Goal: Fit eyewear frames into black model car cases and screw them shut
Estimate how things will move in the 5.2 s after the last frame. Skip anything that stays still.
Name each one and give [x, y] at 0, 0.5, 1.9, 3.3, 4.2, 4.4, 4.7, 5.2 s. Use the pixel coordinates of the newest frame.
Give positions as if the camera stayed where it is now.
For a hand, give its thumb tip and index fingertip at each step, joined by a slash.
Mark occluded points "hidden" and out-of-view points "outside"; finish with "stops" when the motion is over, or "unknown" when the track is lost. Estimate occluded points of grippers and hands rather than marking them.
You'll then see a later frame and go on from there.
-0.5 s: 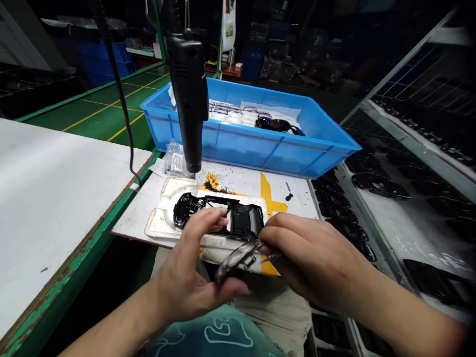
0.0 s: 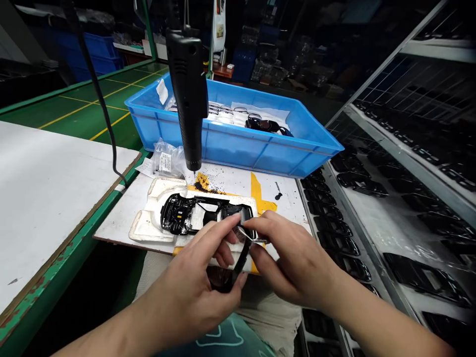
black-rimmed clear window frame: [234, 260] [231, 248] [232, 263] [228, 271] [228, 268] [228, 268] [228, 269] [220, 257]
red utility knife: [260, 241] [267, 231] [251, 234] hidden hidden hidden [282, 246] [276, 202]
left hand: [239, 275]/[246, 218] [238, 262]/[237, 209] [238, 273]/[238, 220] [229, 285]/[232, 232] [238, 277]/[232, 220] [233, 273]/[233, 224] [235, 274]/[233, 225] [231, 271]/[222, 214]
right hand: [255, 246]/[242, 229] [237, 235]/[230, 218] [232, 316]/[260, 245] [237, 296]/[266, 262] [234, 275]/[253, 256] [230, 278]/[259, 256] [234, 280]/[261, 258] [267, 199]/[267, 202]

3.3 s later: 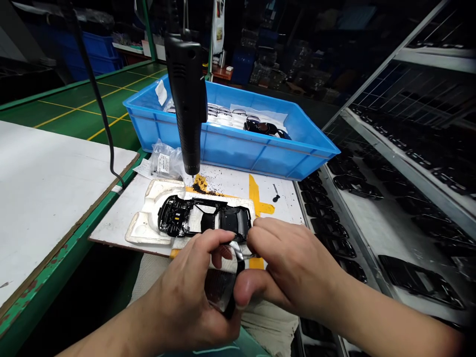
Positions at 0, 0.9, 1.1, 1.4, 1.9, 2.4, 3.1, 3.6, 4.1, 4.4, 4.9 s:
black-rimmed clear window frame: [225, 275] [225, 272] [225, 272] [225, 273] [217, 260] [225, 247] [241, 248] [238, 236] [251, 230] [269, 220] [250, 220]
black model car body: [205, 218] [205, 218] [205, 218] [205, 218] [205, 218] [205, 218] [205, 218] [205, 218] [205, 218] [212, 218] [218, 213]
red utility knife: hidden hidden hidden [279, 250] [273, 205] [248, 195] stops
left hand: [226, 288]/[229, 235] [235, 280]/[229, 223] [230, 276]/[230, 227] [232, 278]/[230, 228] [228, 274]/[219, 217] [232, 261]/[229, 202] [260, 276]/[253, 208] [226, 232]/[230, 243] [200, 212]/[196, 218] [197, 240]/[213, 198] [201, 235]/[212, 185]
right hand: [234, 301]/[263, 265] [231, 280]/[250, 260] [227, 282]/[256, 260] [230, 285]/[258, 262] [264, 202]/[264, 205] [274, 205]/[272, 208] [231, 245]/[221, 233] [239, 227]/[233, 237] [251, 219]/[253, 234] [268, 211]/[271, 212] [246, 212]/[245, 212]

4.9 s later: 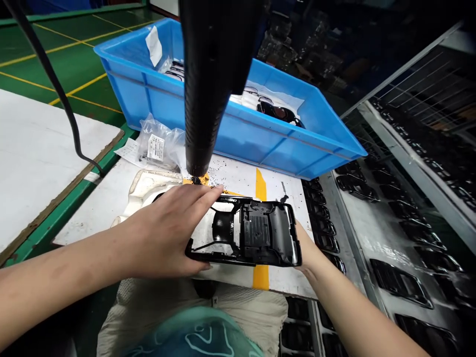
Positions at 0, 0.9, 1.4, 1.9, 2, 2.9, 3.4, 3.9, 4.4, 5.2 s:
black-rimmed clear window frame: [263, 232] [219, 233] [218, 234] [218, 233] hidden hidden hidden hidden hidden hidden
black model car body: [231, 230] [219, 229] [219, 230] [218, 229] [217, 231] [210, 226] [210, 228] [212, 227] stops
left hand: [205, 254]/[224, 189] [203, 283]/[228, 240] [201, 288]/[226, 240] [202, 285]/[224, 239] [204, 269]/[223, 241] [200, 262]/[211, 245] [201, 261]/[215, 243] [199, 265]/[213, 245] [199, 265]/[206, 246] [200, 270]/[206, 246]

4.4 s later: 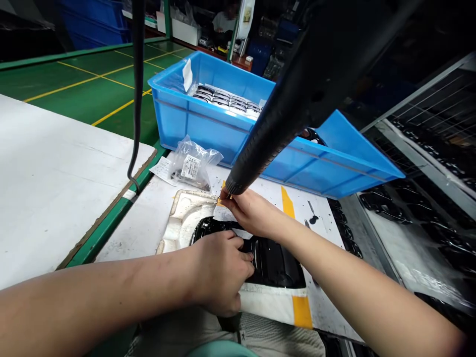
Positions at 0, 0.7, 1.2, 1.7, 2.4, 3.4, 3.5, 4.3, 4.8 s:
black model car body: [249, 255] [252, 256] [249, 252] [244, 252] [240, 250] [245, 254] [244, 251] [256, 253] [254, 254]
black electric screwdriver: [309, 79] [309, 79] [301, 93] [372, 231] [346, 232] [375, 167] [378, 160] hidden hidden
left hand: [243, 298]/[245, 274] [244, 304]/[245, 274] [244, 303]/[248, 273] [247, 302]/[250, 276] [246, 301]/[247, 276] [248, 303]/[251, 274] [250, 304]/[255, 268] [262, 236]/[262, 234] [272, 247]/[266, 255]
right hand: [225, 200]/[222, 201] [225, 208]/[227, 211] [255, 137]/[287, 105] [379, 195]/[328, 217] [340, 197]/[306, 220] unknown

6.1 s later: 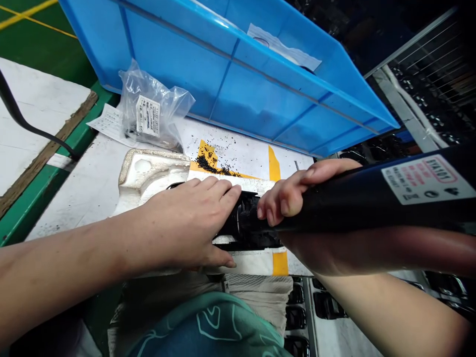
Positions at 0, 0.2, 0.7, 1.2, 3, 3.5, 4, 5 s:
black model car body: [227, 218] [225, 218] [226, 220] [236, 219] hidden outside outside [282, 265]
black electric screwdriver: [364, 198] [349, 202] [332, 197] hidden hidden hidden hidden hidden
left hand: [232, 259]/[239, 196] [232, 258]/[239, 196] [232, 259]/[237, 199] [226, 264]/[243, 190] [274, 343]/[300, 330] [266, 342]/[292, 337] [272, 354]/[289, 342] [303, 303]/[313, 275]

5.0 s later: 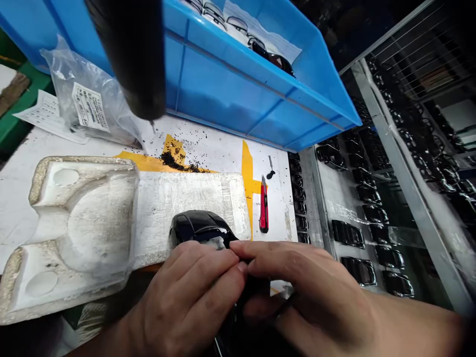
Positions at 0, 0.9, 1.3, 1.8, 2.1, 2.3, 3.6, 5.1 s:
black-rimmed clear window frame: hidden [219, 347] outside outside [224, 324] [226, 302] outside outside
black model car body: [219, 268] outside outside outside outside outside hidden outside
left hand: [232, 303]/[246, 276] outside/[203, 284] [178, 351]/[181, 344] [189, 355]/[184, 311] [191, 343]/[189, 310] outside/[203, 292] [204, 332]/[218, 284] unknown
right hand: [260, 292]/[244, 270] [263, 346]/[238, 305] [292, 353]/[305, 351] outside [304, 335]/outside [273, 330]/[249, 295] unknown

